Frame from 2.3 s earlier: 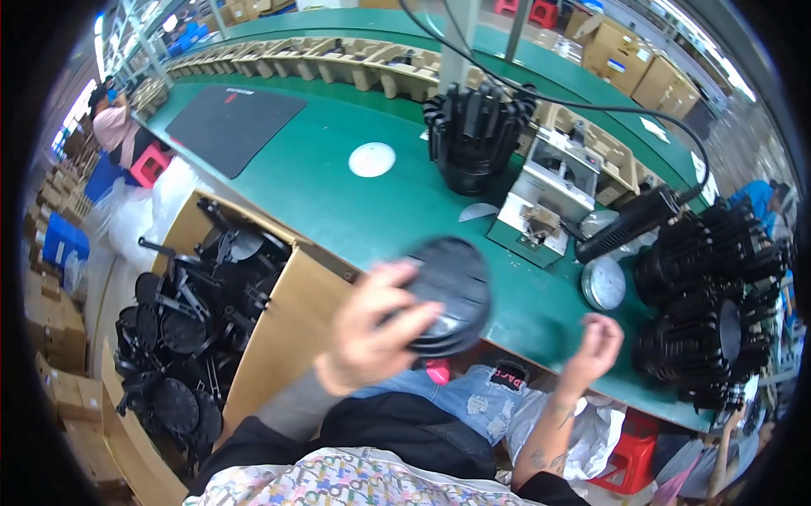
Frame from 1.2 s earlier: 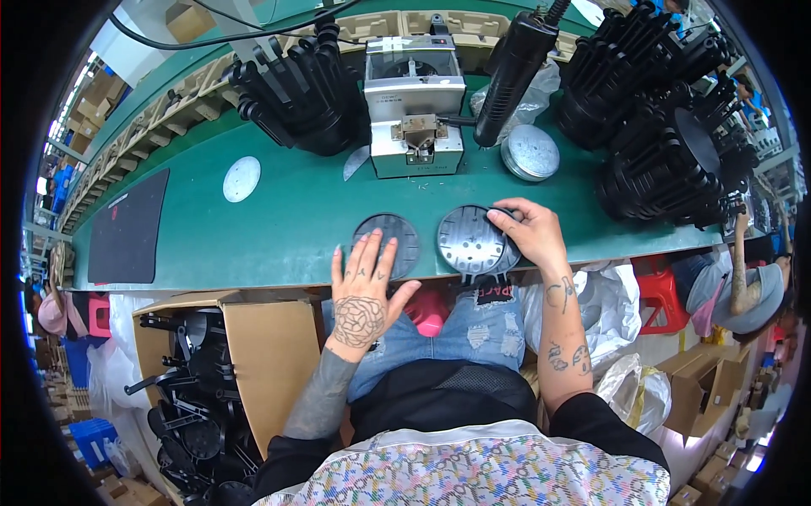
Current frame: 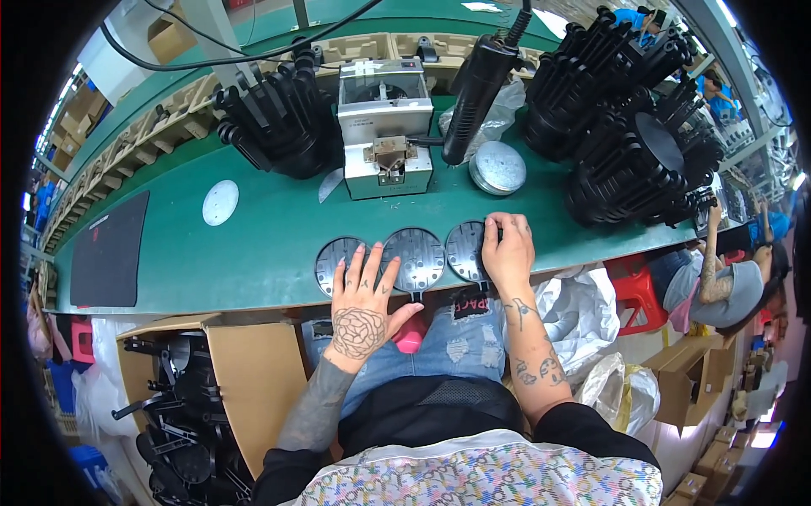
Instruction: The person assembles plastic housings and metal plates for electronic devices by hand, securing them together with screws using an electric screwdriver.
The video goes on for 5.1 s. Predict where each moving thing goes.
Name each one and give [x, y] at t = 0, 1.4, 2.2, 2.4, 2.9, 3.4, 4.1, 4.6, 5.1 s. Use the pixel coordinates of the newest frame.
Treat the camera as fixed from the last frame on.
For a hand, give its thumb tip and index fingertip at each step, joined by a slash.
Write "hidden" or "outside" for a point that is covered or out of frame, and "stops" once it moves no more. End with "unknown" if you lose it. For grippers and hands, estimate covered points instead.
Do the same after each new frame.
round silver metal plate: [499, 166] [482, 248] stops
round silver metal plate: hidden [497, 166] [496, 168] [487, 188] [417, 255] [411, 252] [416, 257] stops
left hand: [417, 307]/[397, 259] [484, 303]/[459, 243] [433, 306]/[410, 258] [416, 314]/[383, 264] [424, 305]/[393, 250] [412, 309]/[397, 255] [410, 302]/[404, 258] [395, 297]/[379, 256] [358, 312]/[327, 264]
right hand: [489, 223]/[493, 221] [493, 262]/[504, 240] [495, 197]/[500, 174] [504, 210]/[509, 196] [401, 235]/[410, 221] [435, 289]/[433, 265] [433, 310]/[427, 256] [456, 221]/[470, 196] [480, 184]/[510, 151]

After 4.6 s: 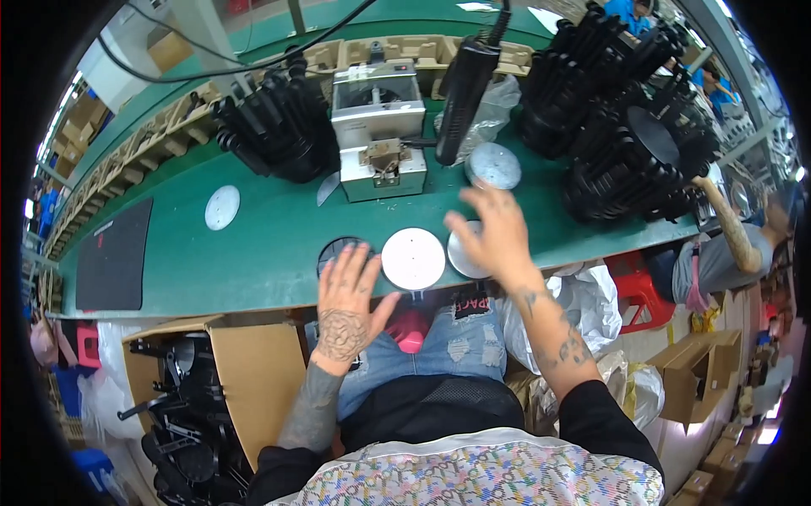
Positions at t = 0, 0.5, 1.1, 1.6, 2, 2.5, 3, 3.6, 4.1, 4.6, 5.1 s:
round silver metal plate: [494, 166] [488, 164] [485, 192] [362, 262] [348, 268] stops
black corded electric screwdriver: [465, 97] [465, 97] [465, 97] [465, 97] [465, 97] [465, 97] [489, 144] [414, 84] [383, 170] [355, 197] [421, 94]
left hand: [393, 297]/[376, 257] [357, 312]/[327, 265] [360, 315]/[324, 265] [371, 313]/[322, 256] [370, 315]/[327, 259] [365, 317]/[325, 260] [366, 315]/[328, 259] [368, 316]/[330, 259] [372, 314]/[338, 254] stops
right hand: [452, 221]/[465, 196] [476, 184]/[505, 151] [471, 222]/[509, 171] [372, 295]/[375, 232] [366, 289]/[363, 256] [382, 284]/[383, 258] [449, 182]/[464, 145] [366, 105]/[389, 63] [341, 211]/[351, 153] [320, 242]/[321, 198] [354, 122]/[381, 72]

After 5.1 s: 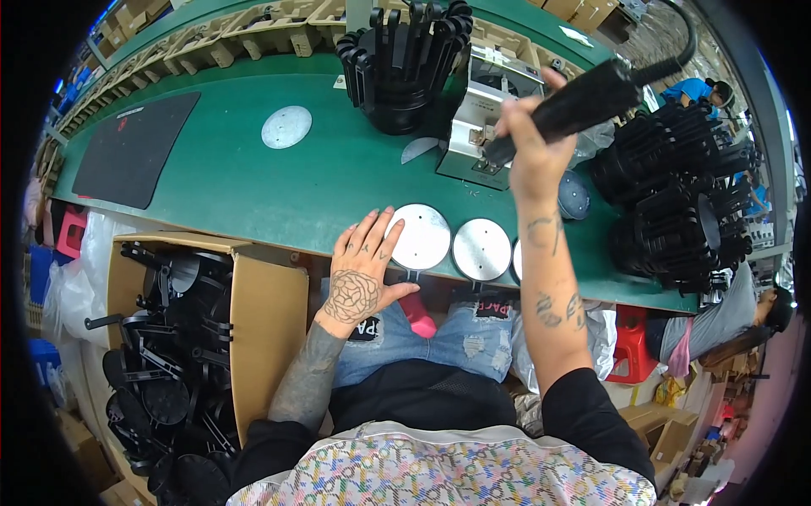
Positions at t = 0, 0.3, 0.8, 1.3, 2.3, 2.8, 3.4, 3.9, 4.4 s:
black round plastic housing with arm: [417, 239] [417, 239] [417, 239] [417, 239] [417, 239] [417, 239] [415, 242] [476, 256] [479, 259]
black round plastic housing with arm: [520, 261] [520, 261] [520, 261] [520, 261] [520, 261] [520, 261] [532, 259] [531, 268] [476, 267]
round silver metal plate: [520, 258] [520, 258] [520, 258] [520, 258] [520, 258] [520, 258] [533, 257] [534, 266] hidden
round silver metal plate: [417, 237] [417, 237] [417, 237] [417, 237] [417, 237] [417, 237] [416, 240] [479, 252] [484, 256]
black corded electric screwdriver: [568, 110] [551, 104] [560, 199] [549, 195] [617, 224] [622, 231] [607, 133] stops
right hand: [503, 103]/[537, 71] [494, 106]/[522, 75] [496, 212]/[527, 169] [485, 216]/[508, 180] [558, 222]/[590, 199] [555, 229]/[581, 209] [511, 255]/[553, 218] [513, 293]/[547, 243] [464, 294]/[480, 240]

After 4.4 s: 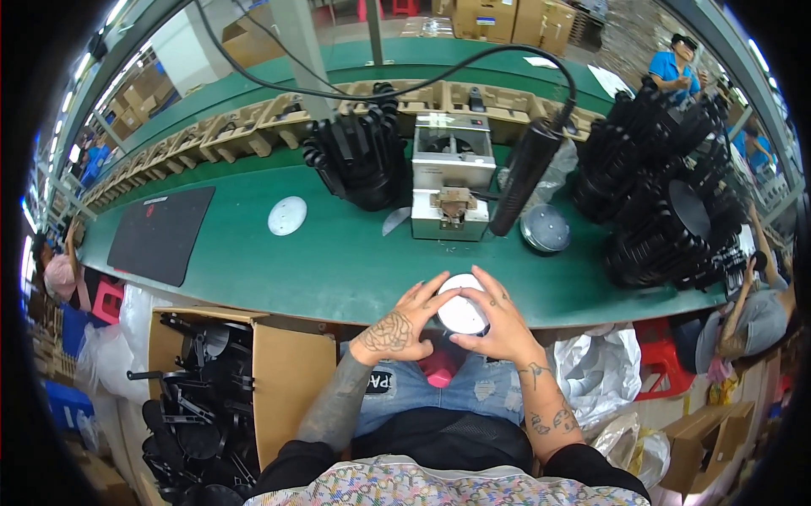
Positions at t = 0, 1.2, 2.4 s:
black round plastic housing with arm: [464, 307] [270, 140] [349, 116]
black round plastic housing with arm: [464, 311] [275, 147] [352, 123]
black round plastic housing with arm: [464, 315] [275, 154] [354, 131]
left hand: [431, 343]/[460, 288] [254, 133]/[255, 143] [322, 111]/[311, 105]
right hand: [458, 341]/[464, 289] [490, 315]/[480, 288] [477, 316]/[477, 295]

